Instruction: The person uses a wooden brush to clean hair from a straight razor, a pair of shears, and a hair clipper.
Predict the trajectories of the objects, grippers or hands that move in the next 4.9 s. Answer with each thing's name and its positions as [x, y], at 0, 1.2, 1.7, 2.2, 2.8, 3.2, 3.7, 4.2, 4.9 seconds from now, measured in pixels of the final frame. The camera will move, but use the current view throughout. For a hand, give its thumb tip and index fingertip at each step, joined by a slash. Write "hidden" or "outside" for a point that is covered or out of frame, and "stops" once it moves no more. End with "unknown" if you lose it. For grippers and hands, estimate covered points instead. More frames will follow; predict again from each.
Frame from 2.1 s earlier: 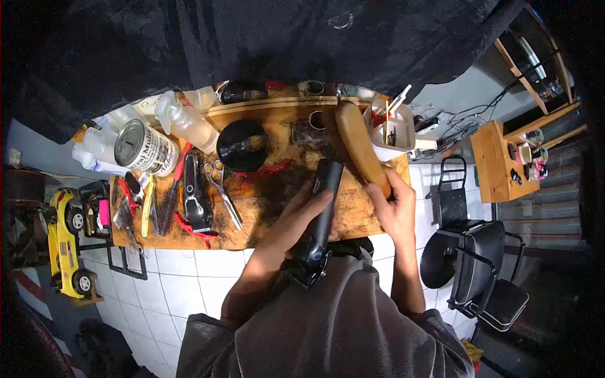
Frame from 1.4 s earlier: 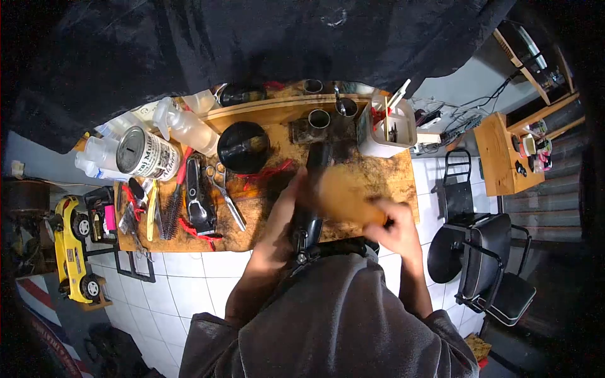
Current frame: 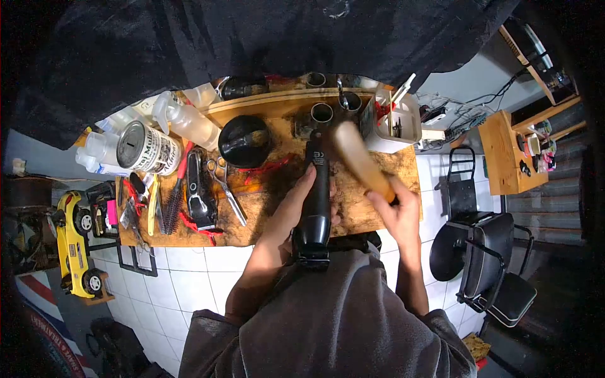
wooden brush: [362, 162] [374, 152] [363, 164] [355, 163] [358, 158] [340, 208] [363, 194] [331, 227] [355, 191]
black hair clipper: [316, 200] [323, 208] [319, 203] [307, 201] [306, 198] [290, 178] [301, 198] [302, 187] [320, 209]
left hand: [303, 165]/[329, 181] [319, 175]/[336, 190] [318, 175]/[331, 177] [291, 162]/[327, 178] [299, 161]/[321, 171] [266, 149]/[286, 152] [295, 164]/[299, 157] [290, 174]/[312, 166] [293, 166]/[329, 159]
right hand: [367, 194]/[378, 182] [380, 189]/[392, 178] [373, 200]/[387, 187] [367, 198]/[379, 186] [366, 194]/[377, 183] [354, 238]/[364, 214] [362, 235]/[372, 216] [349, 252]/[358, 227] [363, 233]/[369, 200]

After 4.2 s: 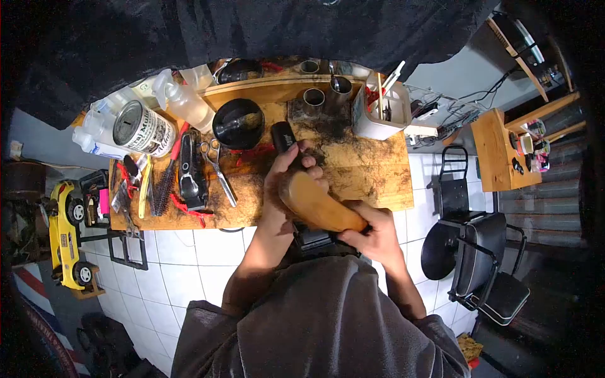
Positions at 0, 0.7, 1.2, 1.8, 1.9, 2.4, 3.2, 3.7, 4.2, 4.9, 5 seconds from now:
wooden brush: [320, 205] [345, 169] [372, 134] [381, 137] [371, 153] [353, 145] [451, 153] [405, 121] [361, 180] [363, 135] [369, 126]
black hair clipper: [293, 165] [310, 185] [323, 199] [343, 195] [339, 196] [349, 199] [359, 180] [365, 209] [331, 193] [359, 201] [353, 199]
left hand: [282, 153]/[303, 145] [284, 140]/[320, 137] [312, 156]/[338, 171] [329, 150]/[359, 163] [326, 150]/[350, 160] [321, 151]/[344, 160] [301, 189]/[337, 160] [368, 229]/[376, 209] [332, 180]/[329, 161] [370, 216]/[351, 163] [368, 214]/[343, 165]
right hand: [339, 231]/[348, 207] [353, 211]/[359, 178] [371, 183]/[379, 157] [390, 175]/[397, 150] [388, 193]/[388, 165] [379, 178]/[377, 153] [384, 199]/[398, 155] [388, 180]/[386, 147] [383, 214]/[383, 174] [383, 177]/[383, 145] [387, 171]/[385, 138]

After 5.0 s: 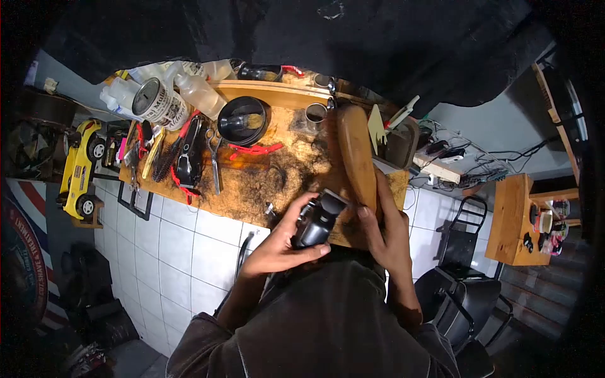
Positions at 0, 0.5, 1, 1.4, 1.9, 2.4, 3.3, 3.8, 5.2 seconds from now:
wooden brush: [356, 159] [342, 161] [342, 161] [333, 196] [335, 194] [349, 176] [324, 183] [331, 179] [345, 181]
black hair clipper: [315, 227] [318, 235] [312, 234] [291, 239] [297, 246] [302, 247] [307, 224] [307, 222] [301, 228]
left hand: [326, 247]/[317, 191] [329, 253]/[329, 208] [325, 251]/[328, 218] [300, 251]/[307, 205] [308, 258]/[319, 210] [314, 257]/[321, 208] [323, 236]/[306, 187] [323, 237]/[307, 186] [317, 231]/[314, 209]
right hand: [358, 211]/[371, 176] [349, 213]/[361, 178] [350, 213]/[358, 178] [352, 230]/[358, 200] [357, 231]/[362, 197] [361, 220]/[367, 188] [341, 224]/[353, 187] [345, 224]/[355, 195] [351, 223]/[365, 191]

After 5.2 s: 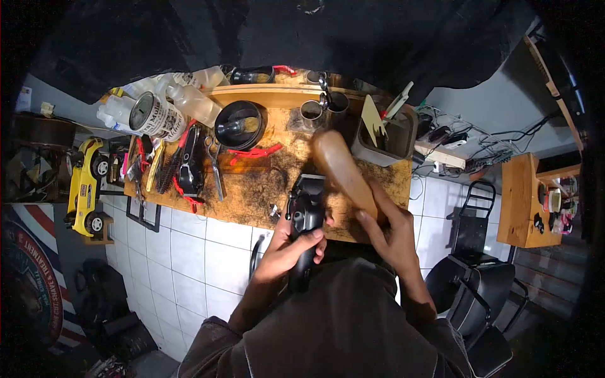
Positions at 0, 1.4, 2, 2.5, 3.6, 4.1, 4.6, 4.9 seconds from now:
wooden brush: [346, 176] [350, 167] [322, 196] [342, 180] [359, 177] [371, 177] [344, 193] [344, 192]
black hair clipper: [305, 228] [306, 229] [300, 236] [298, 223] [322, 236] [322, 239] stops
left hand: [322, 229]/[317, 207] [319, 227]/[316, 187] [294, 203]/[312, 195] [305, 213]/[292, 172] [333, 251]/[335, 202] [332, 255]/[335, 209] [330, 250]/[332, 209] [328, 252]/[330, 208]
right hand: [356, 218]/[367, 185] [357, 218]/[366, 182] [349, 230]/[356, 193] [356, 223]/[366, 192] [378, 213]/[386, 186] [386, 215]/[395, 181] [374, 227]/[381, 188] [372, 227]/[377, 187]

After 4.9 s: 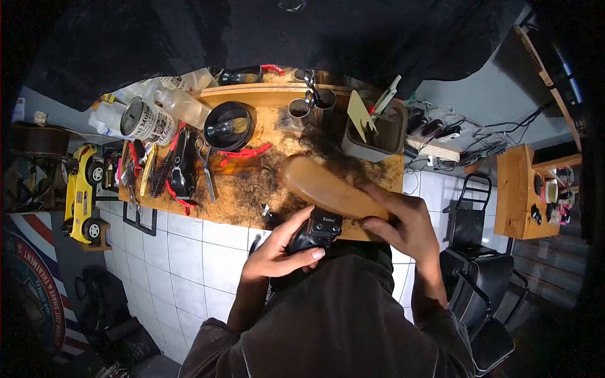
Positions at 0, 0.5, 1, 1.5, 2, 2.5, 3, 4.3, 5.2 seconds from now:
wooden brush: [333, 190] [329, 188] [332, 182] [354, 171] [345, 185] [330, 198] [336, 178] [336, 170] [333, 183]
black hair clipper: [311, 239] [310, 240] [310, 239] [303, 230] [305, 219] [295, 223] [289, 213] [299, 247] [287, 231]
left hand: [319, 251]/[321, 206] [321, 254]/[321, 206] [320, 253]/[320, 202] [315, 242]/[306, 191] [320, 234]/[308, 190] [316, 221]/[288, 179] [310, 219]/[279, 179] [320, 235]/[325, 190] [305, 217]/[290, 177]
right hand: [363, 224]/[366, 184] [359, 224]/[362, 184] [360, 216]/[365, 177] [372, 214]/[379, 184] [364, 226]/[371, 190] [358, 238]/[361, 201] [350, 226]/[357, 199] [350, 217]/[358, 183] [353, 222]/[358, 188]

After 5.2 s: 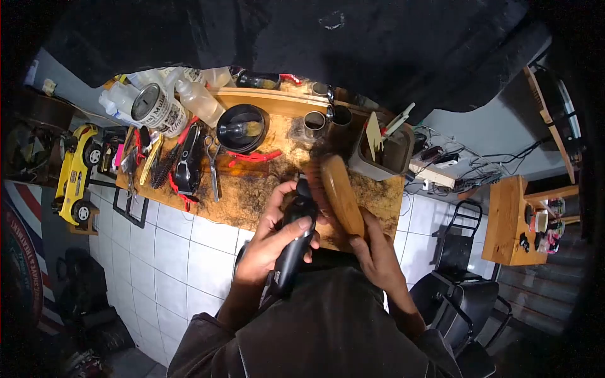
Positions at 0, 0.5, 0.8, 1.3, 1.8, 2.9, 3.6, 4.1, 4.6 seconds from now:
wooden brush: [340, 196] [364, 188] [382, 161] [367, 169] [357, 179] [367, 166] [334, 193] [336, 196] [321, 200]
black hair clipper: [295, 236] [308, 230] [321, 240] [323, 235] [321, 245] [324, 241] [302, 248] [306, 244] [309, 236]
left hand: [315, 224]/[301, 185] [315, 220]/[307, 181] [336, 245]/[330, 192] [337, 251]/[333, 196] [333, 257]/[337, 200] [339, 255]/[343, 203] [324, 250]/[310, 190] [328, 245]/[317, 195] [324, 244]/[318, 200]
right hand: [355, 235]/[364, 203] [365, 230]/[378, 197] [371, 210]/[387, 179] [364, 218]/[375, 189] [368, 220]/[371, 195] [370, 211]/[376, 186] [348, 233]/[355, 205] [351, 230]/[361, 200] [346, 239]/[350, 208]

